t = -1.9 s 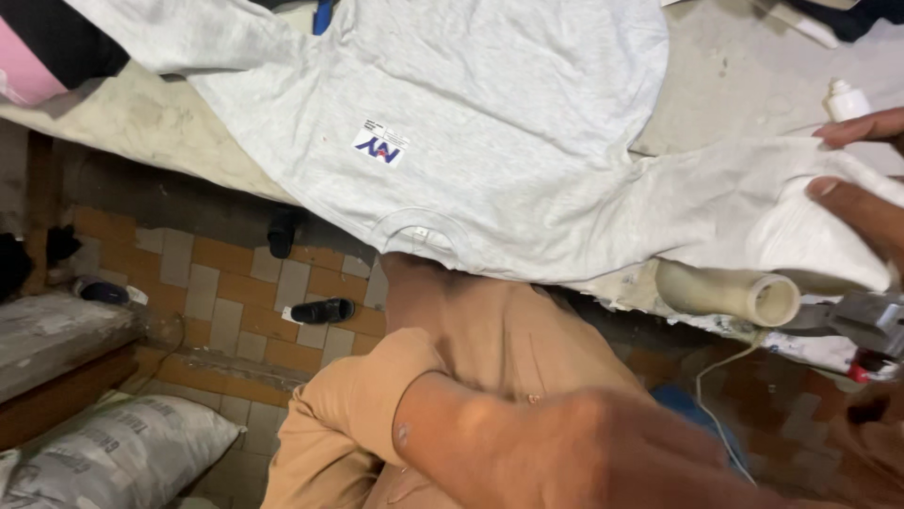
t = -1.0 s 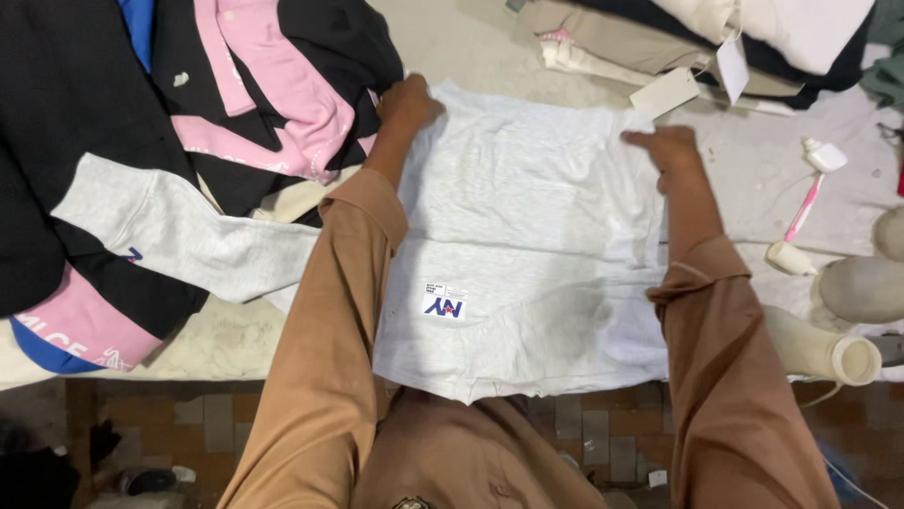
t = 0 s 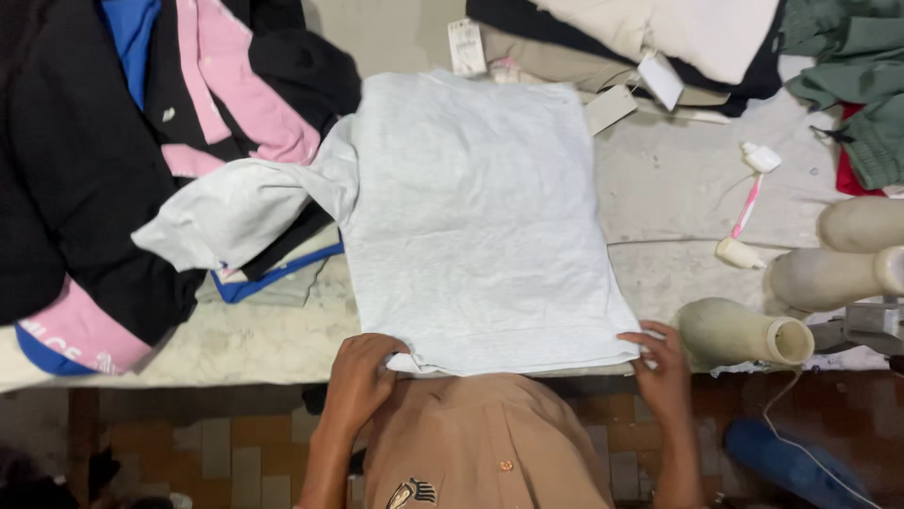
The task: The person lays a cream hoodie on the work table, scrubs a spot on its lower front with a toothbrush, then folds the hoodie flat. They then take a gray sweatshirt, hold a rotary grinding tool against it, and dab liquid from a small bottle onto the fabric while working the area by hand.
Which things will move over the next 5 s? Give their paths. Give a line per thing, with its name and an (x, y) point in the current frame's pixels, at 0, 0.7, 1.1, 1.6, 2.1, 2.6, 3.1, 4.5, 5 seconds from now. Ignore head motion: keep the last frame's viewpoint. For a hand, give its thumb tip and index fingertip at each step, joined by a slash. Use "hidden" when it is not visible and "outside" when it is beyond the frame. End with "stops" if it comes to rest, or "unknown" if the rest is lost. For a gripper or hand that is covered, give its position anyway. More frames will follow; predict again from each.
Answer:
light gray sweatshirt: (473, 226) (474, 247) (475, 259) (443, 233) (438, 246) (521, 157) (490, 174) (472, 209) (541, 70)
left hand: (390, 370)/(402, 349) (346, 355)/(348, 346) (352, 287)/(344, 282) (318, 242)/(318, 252) (298, 266)/(268, 240) (232, 83)/(215, 66) (415, 275)/(370, 241) (396, 269)/(385, 263) (512, 14)/outside
right hand: (630, 357)/(621, 332) (610, 357)/(627, 343) (621, 347)/(616, 336) (514, 336)/(510, 304) (538, 159)/(562, 126) (749, 77)/(771, 45) (568, 294)/(597, 261) (392, 293)/(370, 290) unknown

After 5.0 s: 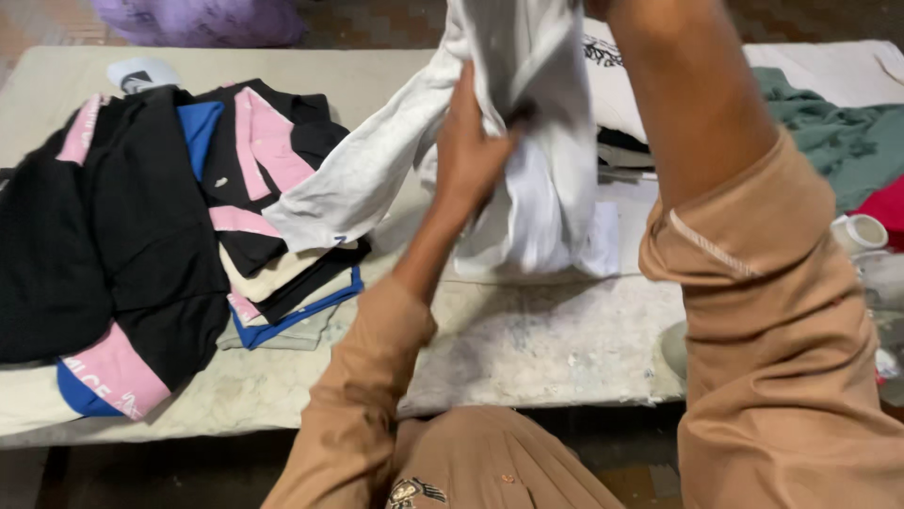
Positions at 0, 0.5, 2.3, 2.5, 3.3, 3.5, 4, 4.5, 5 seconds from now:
light gray sweatshirt: (508, 141) hidden (461, 122) (470, 113) (465, 302) (464, 303) (462, 284) (461, 296) (463, 287)

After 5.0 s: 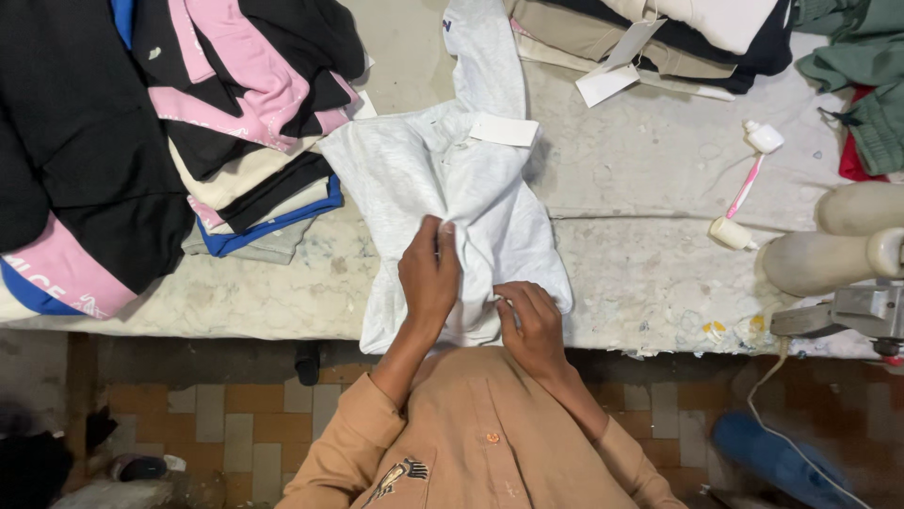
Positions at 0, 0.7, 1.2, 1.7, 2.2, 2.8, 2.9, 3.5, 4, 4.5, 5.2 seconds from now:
light gray sweatshirt: (455, 212) (446, 215) (451, 211) (444, 218) (440, 219) (436, 219) (436, 218) (435, 218) (439, 214) (454, 224) (459, 222)
left hand: (445, 226)/(444, 238) (418, 262)/(408, 255) (497, 325)/(489, 255) (497, 310)/(473, 252) (498, 307)/(471, 251) (500, 305)/(475, 250) (502, 305)/(475, 250) (495, 306)/(480, 252) (499, 308)/(478, 247) (496, 314)/(473, 241) (486, 313)/(451, 249)
right hand: (499, 302)/(498, 288) (476, 345)/(464, 331) (501, 312)/(502, 300) (490, 304)/(492, 296) (494, 303)/(500, 293) (487, 305)/(498, 303) (484, 307)/(497, 305) (492, 308)/(493, 299) (490, 329)/(494, 325) (620, 323)/(625, 326) (727, 264)/(736, 271)

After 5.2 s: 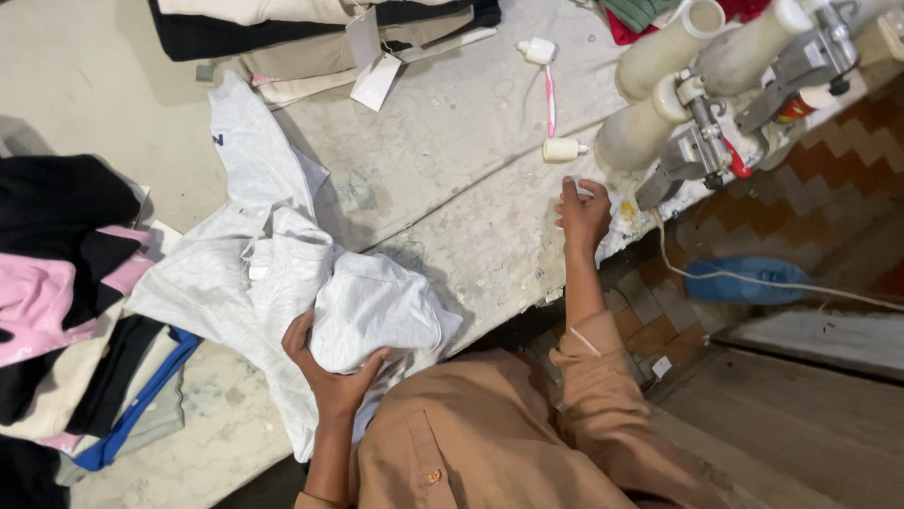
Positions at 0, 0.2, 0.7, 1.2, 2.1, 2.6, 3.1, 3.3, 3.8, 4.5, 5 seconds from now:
light gray sweatshirt: (304, 290) (297, 296) (290, 292) (277, 290) (284, 288) (281, 294) (280, 299) (282, 304) (278, 301) (286, 295) (288, 299)
small cream squeeze bottle: (564, 150) (557, 150) (540, 137) (362, 324) (339, 344) (397, 273) (456, 231) (396, 306) (324, 361) (484, 184) (481, 188)
left hand: (384, 351)/(310, 319) (365, 340)/(301, 326) (372, 322)/(292, 336) (380, 323)/(312, 321) (399, 325)/(326, 313) (398, 330)/(312, 320) (376, 320)/(320, 298) (375, 322)/(328, 304) (382, 327)/(327, 305) (383, 324)/(333, 303) (374, 329)/(328, 308)
right hand: (565, 174)/(578, 174) (563, 132)/(592, 146) (526, 142)/(541, 130) (382, 326)/(361, 305) (369, 338)/(341, 321) (416, 280)/(414, 251) (458, 240)/(462, 211) (415, 307)/(407, 275) (361, 345)/(333, 327) (486, 186)/(508, 160) (613, 204)/(663, 204)

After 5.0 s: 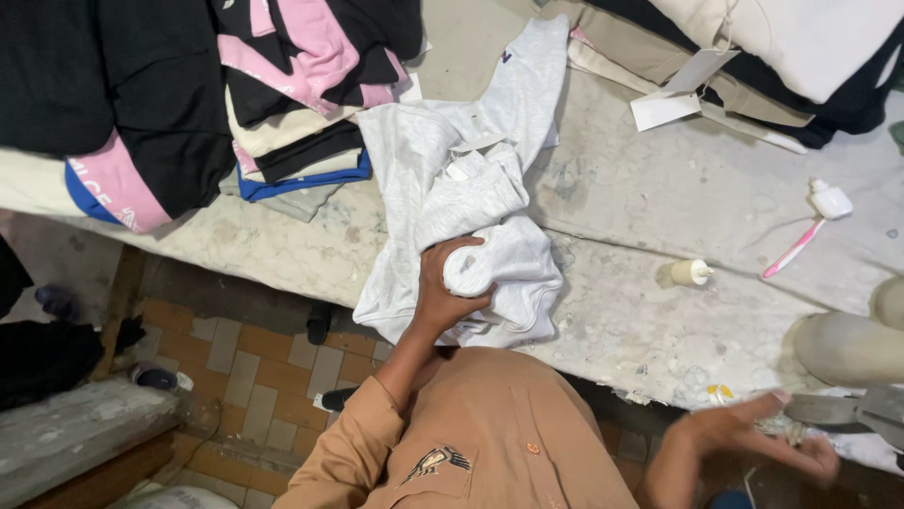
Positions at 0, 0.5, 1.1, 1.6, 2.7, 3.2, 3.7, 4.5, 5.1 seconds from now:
light gray sweatshirt: (459, 215) (461, 214) (464, 193) stops
spray gun with plastic reservoir: (855, 376) (871, 378) (640, 449) (484, 458) (505, 489) (508, 486) (502, 489) (517, 471) (500, 462)
left hand: (492, 293)/(479, 247) (485, 277)/(481, 232) (492, 263)/(500, 214) stops
right hand: (780, 393)/(835, 440) (855, 364)/outside (625, 454)/(659, 442) (516, 461)/(558, 437) (531, 476)/(576, 450) (533, 478)/(574, 456) (534, 479)/(571, 459) (549, 477)/(586, 455) (537, 462)/(579, 437)

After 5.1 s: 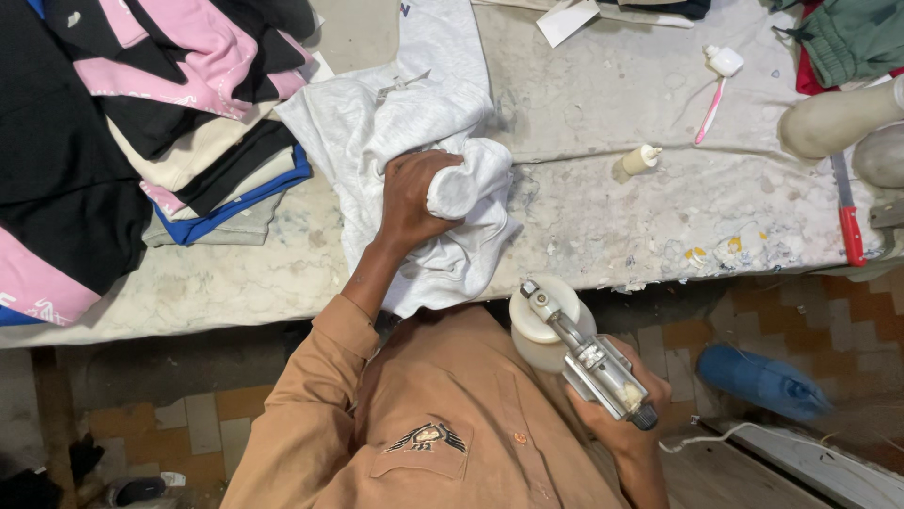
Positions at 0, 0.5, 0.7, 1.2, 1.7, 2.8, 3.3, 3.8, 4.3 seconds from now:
spray gun with plastic reservoir: (579, 346) (563, 316) (562, 320) (573, 329) (582, 358) (608, 252) (580, 216) (582, 212) (595, 352)
left hand: (461, 219)/(458, 165) (463, 221)/(458, 164) (462, 219)/(456, 162) (460, 218)/(454, 163) (454, 216)/(444, 150) (451, 209)/(442, 153) (444, 209)/(432, 154) (441, 211)/(431, 150) (451, 222)/(459, 159)
right hand: (571, 372)/(599, 333) (559, 340)/(585, 305) (556, 340)/(582, 307) (565, 353)/(594, 320) (572, 377)/(602, 347) (586, 283)/(611, 276) (558, 238)/(570, 231) (559, 243)/(577, 236) (586, 390)/(605, 352)

